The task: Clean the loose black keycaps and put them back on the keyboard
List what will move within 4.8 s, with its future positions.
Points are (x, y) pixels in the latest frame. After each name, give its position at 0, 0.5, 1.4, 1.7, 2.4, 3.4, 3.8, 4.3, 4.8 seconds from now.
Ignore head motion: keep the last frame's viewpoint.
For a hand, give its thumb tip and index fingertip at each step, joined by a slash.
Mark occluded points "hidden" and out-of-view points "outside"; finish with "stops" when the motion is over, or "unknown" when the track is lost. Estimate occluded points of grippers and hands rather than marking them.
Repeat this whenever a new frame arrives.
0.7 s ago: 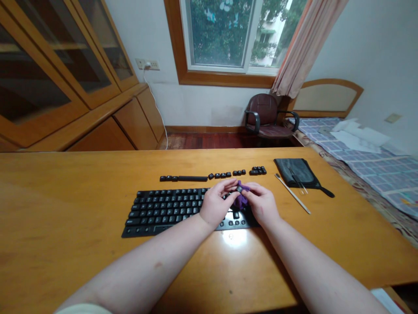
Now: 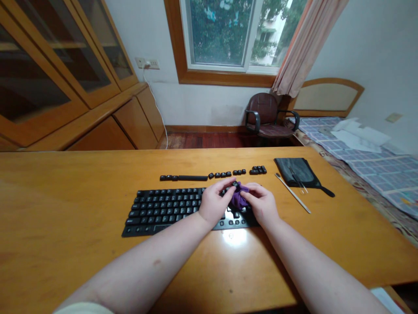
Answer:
purple cleaning cloth: (240, 197) (241, 197) (249, 199) (250, 206) (277, 197) hidden hidden (284, 224) (283, 223)
small black keycap: (236, 185) (238, 190) (242, 192) (239, 189) (261, 192) (250, 209) stops
left hand: (234, 188)/(235, 179) (236, 193)/(236, 180) (241, 197)/(237, 188) (239, 194)/(233, 179) (247, 234)/(251, 190) (247, 227)/(245, 187) (248, 222)/(246, 188) (248, 216)/(251, 215) (248, 217)/(251, 213)
right hand: (241, 193)/(241, 189) (243, 193)/(241, 185) (247, 186)/(243, 185) (257, 189)/(252, 188) (266, 194)/(258, 188) (257, 211)/(251, 211) (257, 211)/(252, 212) (257, 206)/(263, 205) (254, 207)/(264, 204)

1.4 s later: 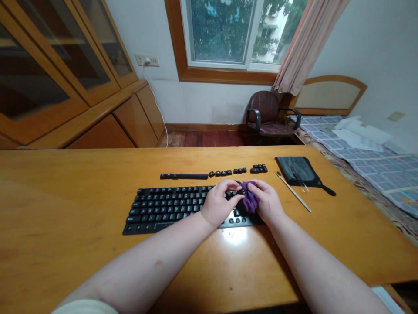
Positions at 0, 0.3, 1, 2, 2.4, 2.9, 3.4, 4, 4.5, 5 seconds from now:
purple cleaning cloth: (250, 198) (251, 204) (278, 196) hidden hidden (284, 223) (284, 222) (284, 220) (283, 192) (275, 185)
small black keycap: (243, 191) (240, 188) (262, 191) (250, 208) (250, 208) (253, 207) (251, 208) hidden hidden hidden
left hand: (242, 196)/(237, 186) (240, 193)/(234, 178) (247, 233)/(251, 188) (247, 225)/(246, 185) (249, 221)/(246, 187) (249, 215)/(251, 214) (248, 216)/(252, 211) (247, 224)/(247, 189) unknown
right hand: (248, 185)/(244, 183) (258, 187)/(253, 186) (267, 193)/(259, 187) (257, 210)/(251, 210) (257, 209)/(252, 211) (258, 205)/(264, 203) (255, 206)/(265, 203) (256, 197)/(264, 200) (261, 165)/(262, 166) (253, 164)/(257, 165)

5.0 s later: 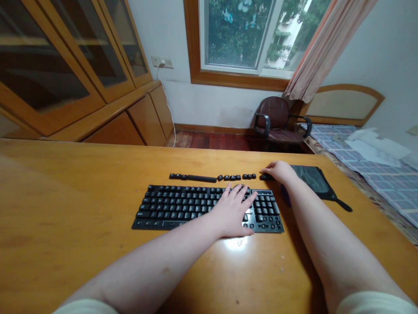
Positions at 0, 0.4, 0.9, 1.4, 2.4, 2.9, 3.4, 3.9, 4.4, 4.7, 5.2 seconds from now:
purple cleaning cloth: (285, 194) (285, 193) (285, 193) (278, 232) (289, 205) (288, 205) (289, 197) (257, 202) (253, 205) (252, 206) (253, 209)
small black keycap: hidden hidden (267, 171) (254, 195) (251, 195) (249, 195) (250, 194) (252, 194) (254, 196) (255, 195) (255, 199)
left hand: (254, 234)/(257, 193) (255, 234)/(257, 192) (255, 234)/(257, 193) (255, 205)/(256, 193) unknown
right hand: (262, 170)/(267, 172) (262, 171)/(268, 173) (265, 168)/(269, 171) (254, 193)/(257, 197) (280, 176)/(281, 175) (280, 175)/(280, 178) (294, 174)/(290, 170) (261, 198)/(261, 189) (256, 201)/(255, 188) (257, 198)/(256, 190) (258, 200)/(254, 196)

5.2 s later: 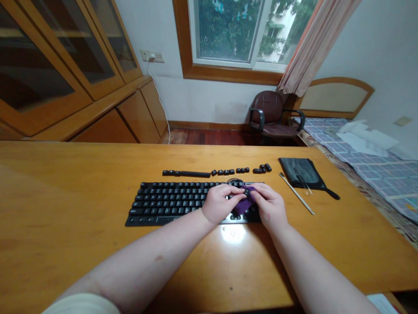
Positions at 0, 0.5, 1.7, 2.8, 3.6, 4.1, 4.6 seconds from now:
left hand: (244, 195)/(244, 193) (243, 194)/(244, 191) (242, 190)/(244, 183) (245, 194)/(244, 192) (245, 193)/(243, 185) (244, 197)/(247, 192) (245, 197)/(249, 192)

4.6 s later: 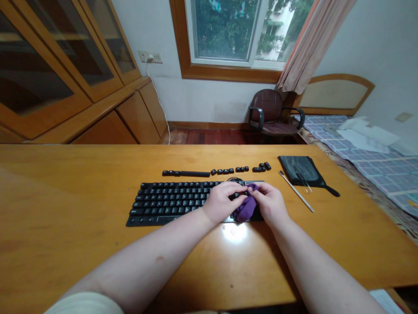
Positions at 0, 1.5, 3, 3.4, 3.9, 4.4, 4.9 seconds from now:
purple cleaning cloth: (247, 205) (277, 231) hidden hidden (291, 199) (276, 184) (274, 184)
small black keycap: (249, 190) (260, 204) (260, 208) (259, 209) hidden hidden hidden
left hand: (245, 195)/(248, 191) (253, 220)/(257, 197) unknown
right hand: (248, 189)/(248, 188) (263, 209)/(258, 204) (261, 213)/(258, 212) (261, 214)/(258, 216) (274, 172)/(275, 173) (263, 163)/(266, 165) (259, 164)/(264, 166)

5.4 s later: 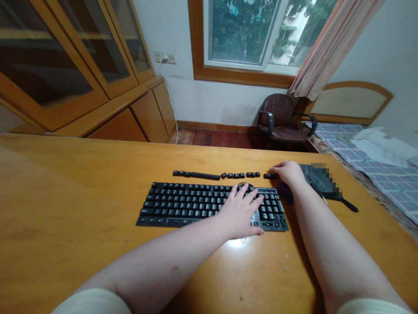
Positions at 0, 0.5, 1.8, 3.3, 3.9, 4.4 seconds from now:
purple cleaning cloth: (285, 192) (269, 215) (270, 204) (261, 206) (260, 207) (263, 206)
small black keycap: (272, 172) (260, 200) (264, 205) (261, 198) (261, 199) (265, 195)
left hand: (266, 234)/(264, 197) (261, 205)/(263, 192) (262, 209)/(266, 203) (258, 201)/(259, 196) stops
right hand: (271, 169)/(273, 170) (263, 193)/(262, 192) (270, 196)/(274, 192) (262, 204)/(263, 194) (263, 201)/(262, 197) (268, 199)/(265, 196)

